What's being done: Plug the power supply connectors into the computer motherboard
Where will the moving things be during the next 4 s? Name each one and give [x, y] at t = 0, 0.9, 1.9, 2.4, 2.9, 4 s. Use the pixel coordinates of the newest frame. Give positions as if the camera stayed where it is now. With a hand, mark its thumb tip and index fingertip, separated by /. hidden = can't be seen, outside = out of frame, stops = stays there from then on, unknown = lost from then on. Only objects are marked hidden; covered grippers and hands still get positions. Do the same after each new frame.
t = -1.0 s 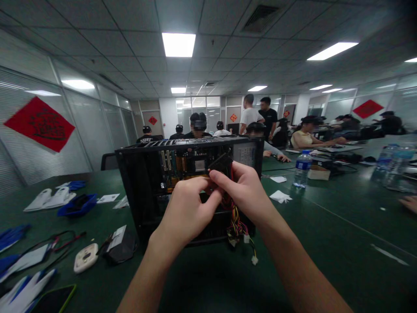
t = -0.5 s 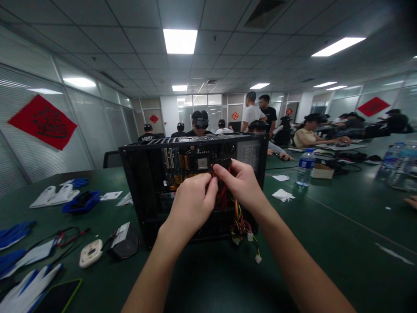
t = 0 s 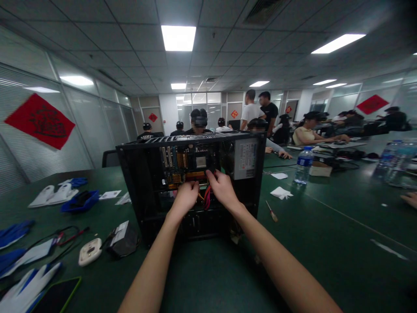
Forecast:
left hand: [197, 181]/[200, 192] [199, 191]/[199, 197] stops
right hand: [208, 171]/[209, 180] [202, 184]/[207, 194] [202, 182]/[208, 193] [202, 183]/[205, 193] stops

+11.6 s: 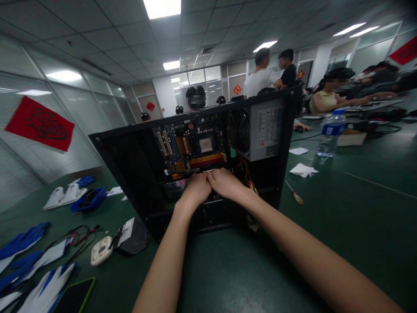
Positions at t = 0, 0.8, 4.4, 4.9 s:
left hand: [208, 177]/[215, 181] [213, 171]/[214, 176] [202, 224]/[213, 222] [203, 225]/[214, 220]

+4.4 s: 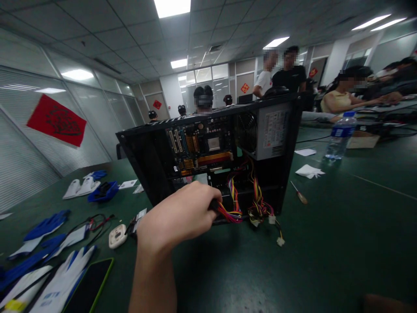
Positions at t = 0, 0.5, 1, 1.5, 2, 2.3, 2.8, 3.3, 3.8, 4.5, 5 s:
black main power connector with multicolored wires: [213, 204] [214, 206] [198, 183] [196, 180] [197, 180] [196, 179] stops
left hand: [212, 214]/[221, 213] [213, 214]/[222, 211] [200, 192]/[206, 193] [201, 189]/[205, 185] [201, 189]/[206, 186] [201, 189]/[206, 185] [200, 189]/[207, 185] [200, 188]/[206, 183] stops

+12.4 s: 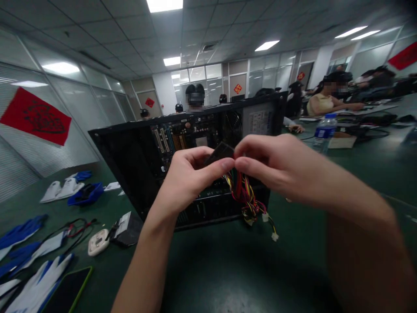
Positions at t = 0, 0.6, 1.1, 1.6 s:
black main power connector with multicolored wires: [220, 155] [215, 132] stops
left hand: [237, 161]/[225, 170] [212, 147]/[211, 155] [209, 143]/[213, 155] [211, 142]/[219, 136]

